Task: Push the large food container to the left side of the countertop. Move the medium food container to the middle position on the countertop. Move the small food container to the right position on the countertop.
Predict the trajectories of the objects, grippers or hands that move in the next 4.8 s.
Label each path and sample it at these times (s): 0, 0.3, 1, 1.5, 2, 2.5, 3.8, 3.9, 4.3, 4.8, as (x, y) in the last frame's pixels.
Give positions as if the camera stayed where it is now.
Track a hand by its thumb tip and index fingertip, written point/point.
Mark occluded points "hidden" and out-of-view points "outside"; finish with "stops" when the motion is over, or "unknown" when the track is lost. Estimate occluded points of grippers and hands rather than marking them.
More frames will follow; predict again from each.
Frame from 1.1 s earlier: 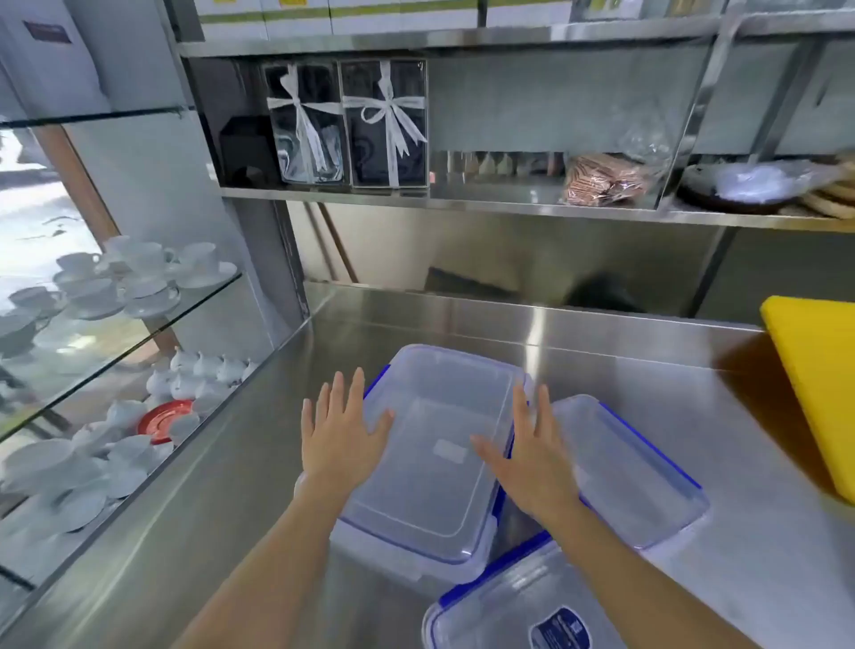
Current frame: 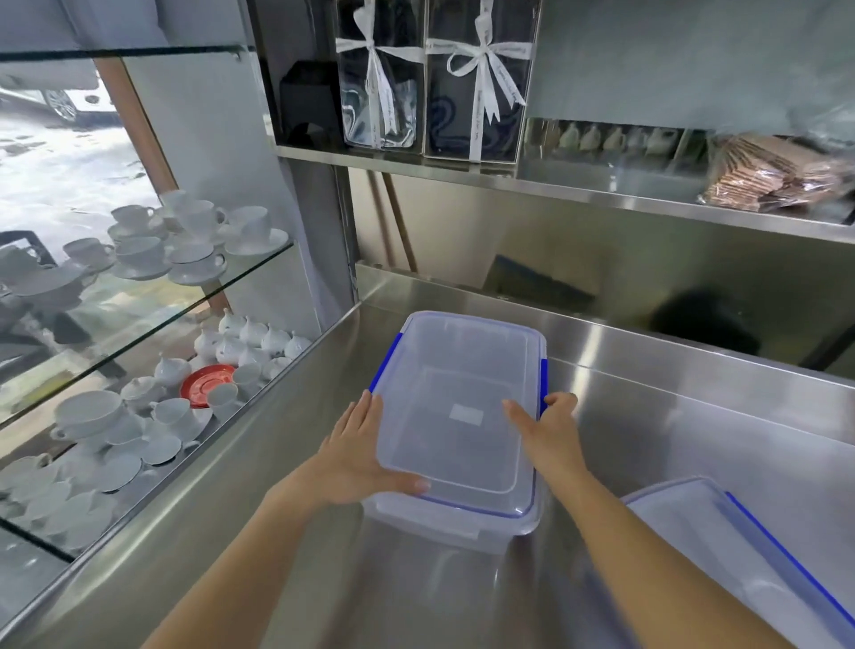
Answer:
large clear food container with blue clips: (458, 418) (451, 377) (434, 364) stops
smaller plain clear food container with blue clips: (741, 569) (741, 569) (741, 569) (732, 600) (632, 455) (612, 399) stops
clear food container with blue label: outside outside outside outside outside hidden outside outside (669, 612) (769, 588)
left hand: (430, 480)/(374, 386) (418, 419)/(379, 344) (596, 468)/(558, 397) (691, 576)/(648, 571) (621, 465)/(603, 431) (581, 399)/(569, 367) outside/(569, 634) (579, 628)/(558, 576) outside/(609, 608) outside/(705, 540)
right hand: (505, 401)/(538, 400) (488, 357)/(518, 358) (637, 440)/(665, 424) (762, 557)/(788, 569) (687, 457)/(701, 461) (619, 426)/(641, 411) outside outside outside outside/(836, 604)

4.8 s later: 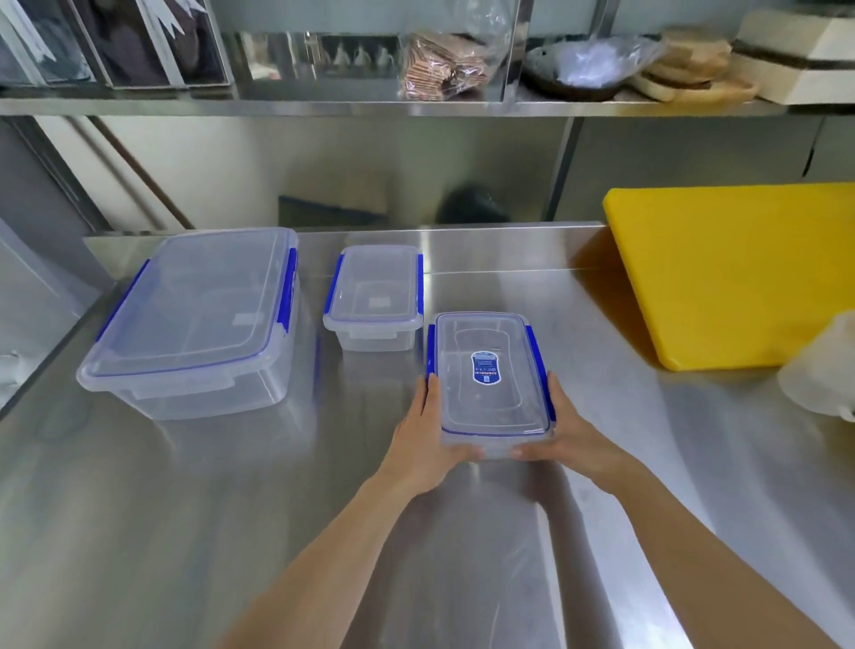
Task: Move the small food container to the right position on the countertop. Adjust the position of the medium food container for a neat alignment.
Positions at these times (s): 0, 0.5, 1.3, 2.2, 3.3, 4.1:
large clear food container with blue clips: (198, 316) (198, 316) (198, 316) (198, 316) (198, 316) (218, 320)
smaller plain clear food container with blue clips: (377, 292) (377, 292) (377, 292) (377, 292) (431, 281) (420, 285)
clear food container with blue label: (489, 377) (479, 296) (518, 282) (573, 285) stops
left hand: (488, 443)/(442, 364) (458, 335)/(450, 306) (500, 305)/(490, 290) (351, 284)/(318, 273) (401, 289)/(379, 284) (156, 320)/(114, 330)
right hand: (503, 456)/(514, 366) (489, 339)/(501, 292) (531, 305)/(543, 277) (436, 304)/(461, 264) (442, 316)/(456, 268) (250, 314)/(278, 302)

